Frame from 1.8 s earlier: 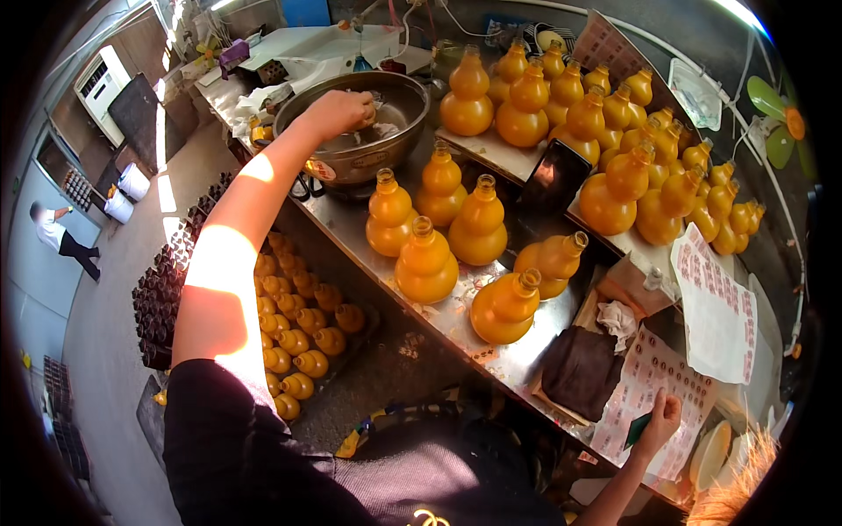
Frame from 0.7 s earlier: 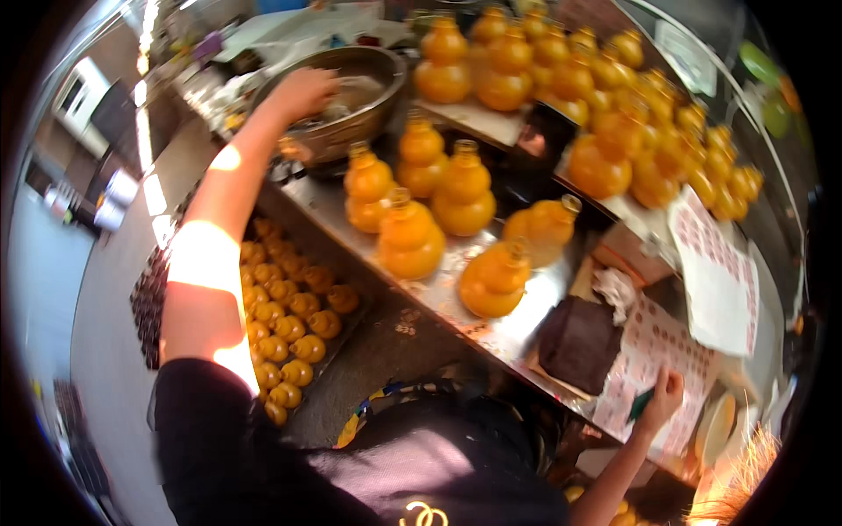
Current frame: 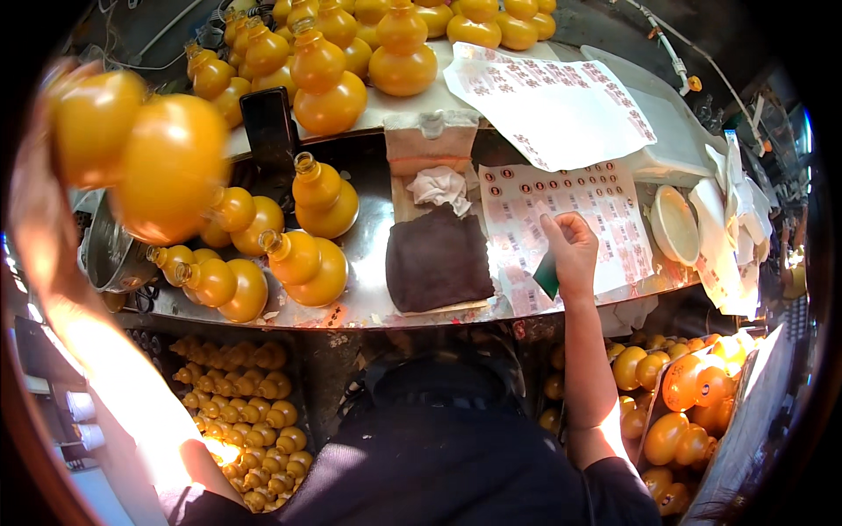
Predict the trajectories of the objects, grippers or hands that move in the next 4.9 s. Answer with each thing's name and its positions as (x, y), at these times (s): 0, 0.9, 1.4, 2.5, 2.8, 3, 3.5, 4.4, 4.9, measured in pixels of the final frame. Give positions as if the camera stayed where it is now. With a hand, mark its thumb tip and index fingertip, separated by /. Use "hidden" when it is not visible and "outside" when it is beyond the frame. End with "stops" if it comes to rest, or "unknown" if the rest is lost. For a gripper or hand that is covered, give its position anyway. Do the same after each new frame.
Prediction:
yellow gourd-shaped bottle: (142, 151) (432, 208) stops
green plastic squeegee: (547, 274) (536, 267) (532, 272) (497, 286) (494, 286) (495, 285) (495, 286) (493, 293) (492, 295)
clear barcode decal: hidden hidden (490, 228) (438, 238) (431, 235) (430, 234) (436, 235) stops
right hand: (546, 220)/(552, 231) (517, 214)/(525, 224) (496, 222)/(507, 228) (456, 227)/(455, 212) (451, 225)/(451, 216) (451, 223)/(451, 216) (453, 224)/(457, 214) (450, 234)/(458, 213) (449, 241)/(464, 207)

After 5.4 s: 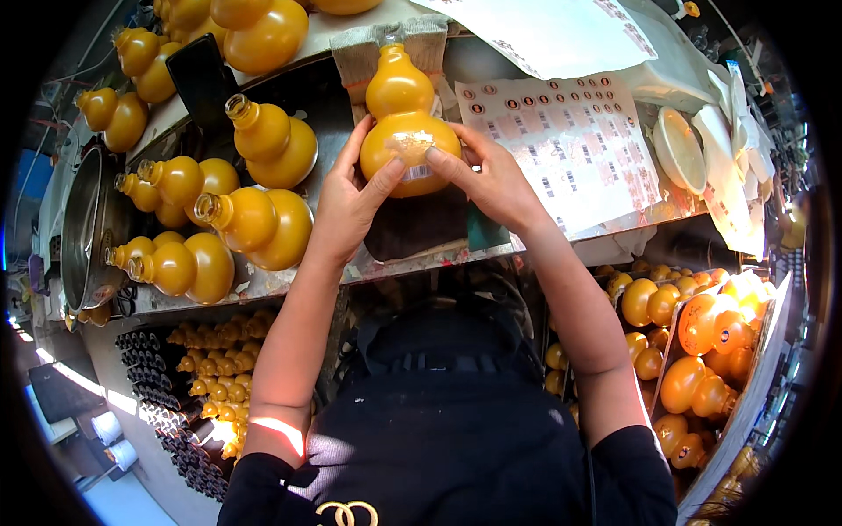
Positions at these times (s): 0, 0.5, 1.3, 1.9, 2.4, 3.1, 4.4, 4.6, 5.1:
green plastic squeegee: (485, 230) (485, 233) (485, 233) (484, 234) (483, 231) (477, 194) (484, 202) (491, 202) (488, 190)
right hand: (426, 158)/(441, 139) (426, 165)/(439, 137) (423, 170)/(442, 133) (426, 167)/(440, 133) (427, 161)/(443, 136) (476, 186)/(481, 162) (427, 148)/(443, 128) (430, 143)/(446, 130) (423, 132)/(445, 134)

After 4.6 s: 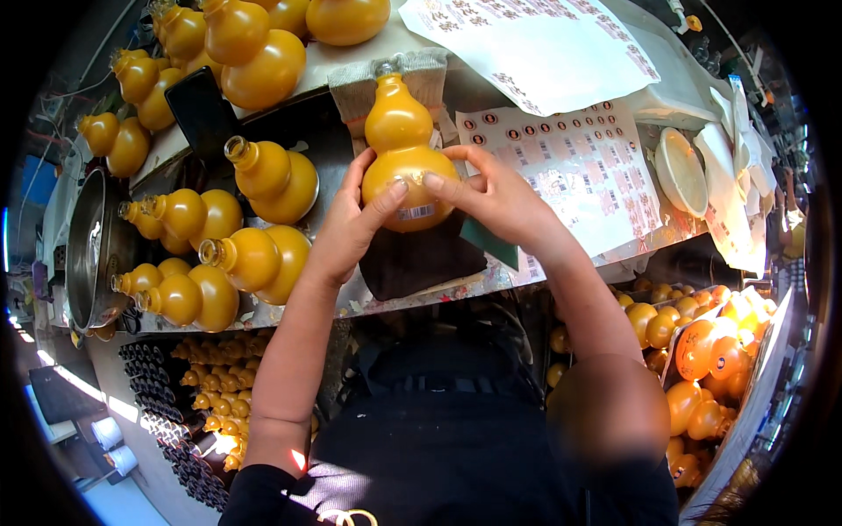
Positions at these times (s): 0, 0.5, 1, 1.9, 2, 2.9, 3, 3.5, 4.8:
green plastic squeegee: (489, 241) (487, 228) (481, 229) (478, 241) (475, 254) (474, 243) (475, 244) (485, 223) (468, 199)
right hand: (429, 185)/(447, 165) (422, 173)/(445, 169) (427, 160)/(442, 166) (431, 166)/(443, 160) (425, 184)/(442, 164) (421, 164)/(439, 173) (425, 162)/(437, 172) (485, 154)/(453, 184) (460, 196)/(479, 161)

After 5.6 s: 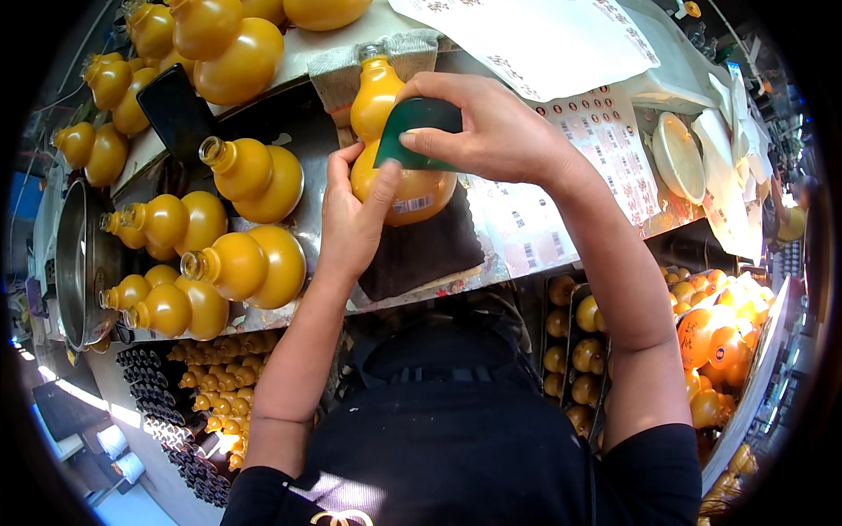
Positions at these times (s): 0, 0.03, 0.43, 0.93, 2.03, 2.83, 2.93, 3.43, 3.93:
green plastic squeegee: (418, 134) (418, 134) (410, 127) (444, 166) (396, 237) (461, 195) (462, 195) (469, 195) (471, 194)
left hand: (394, 162)/(368, 149) (392, 162)/(368, 150) (390, 151)/(370, 146) (377, 150)/(367, 148) (355, 143)/(370, 150) (387, 175)/(365, 143) (382, 174)/(363, 144) (368, 170)/(364, 142) (365, 149)/(371, 145)
right hand: (412, 137)/(409, 106) (411, 136)/(407, 104) (406, 130)/(403, 92) (440, 162)/(457, 130) (411, 259)/(398, 250) (453, 189)/(473, 160) (456, 189)/(475, 161) (459, 188)/(477, 164) (463, 186)/(479, 164)

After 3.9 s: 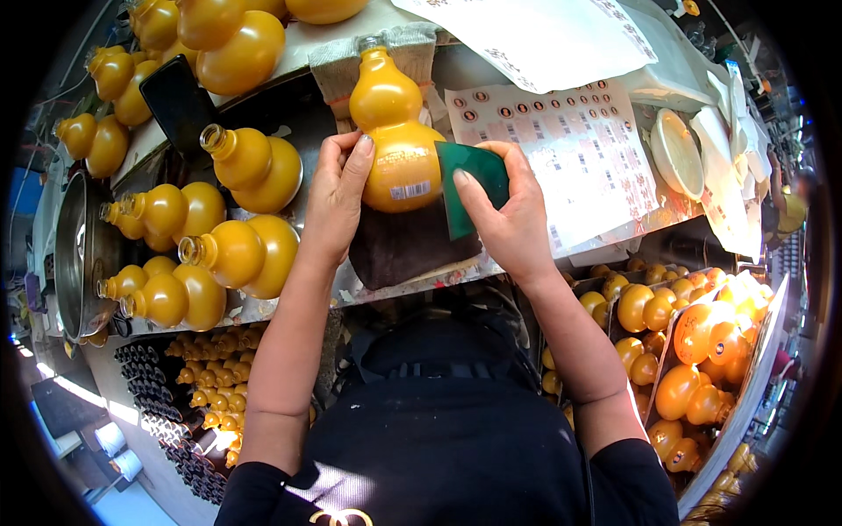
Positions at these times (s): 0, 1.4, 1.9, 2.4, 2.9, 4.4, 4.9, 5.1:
green plastic squeegee: (470, 184) (480, 211) (480, 207) (486, 204) (482, 192) (483, 199) (408, 207) (408, 214)
left hand: (365, 139)/(371, 137) (378, 145)/(377, 131) (402, 132)/(374, 131) (365, 123)/(379, 125) (388, 143)/(378, 130) (359, 133)/(377, 124) (370, 135)/(384, 121) (371, 135)/(378, 116)
right hand: (461, 176)/(477, 155) (419, 143)/(420, 139) (420, 138)/(421, 147) (419, 138)/(430, 146) (397, 137)/(419, 141) (487, 158)/(469, 152) (423, 245)/(403, 238) (425, 253)/(405, 247)

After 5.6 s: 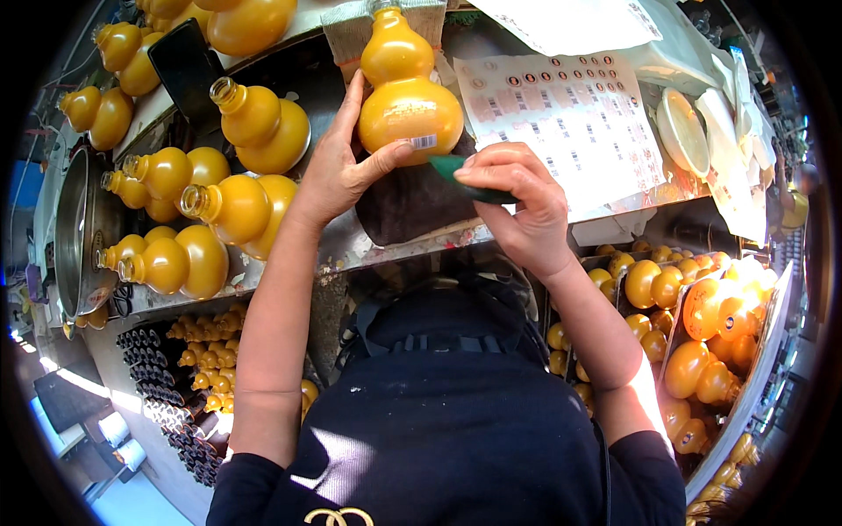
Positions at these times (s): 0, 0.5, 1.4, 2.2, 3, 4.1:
green plastic squeegee: (471, 180) (421, 153) (413, 187) (496, 147) (489, 126) (664, 229)
clear barcode decal: (414, 128) (417, 123) (418, 126) (423, 124) (386, 128) (388, 125)
left hand: (413, 148)/(365, 71) (406, 169)/(381, 81) (416, 170)/(371, 76) (379, 99)/(356, 75) (340, 101)/(343, 79) (408, 156)/(353, 87)
right hand: (484, 198)/(464, 178) (439, 185)/(422, 179) (432, 189)/(425, 179) (484, 141)/(500, 125) (493, 114)/(502, 106) (677, 205)/(669, 211)

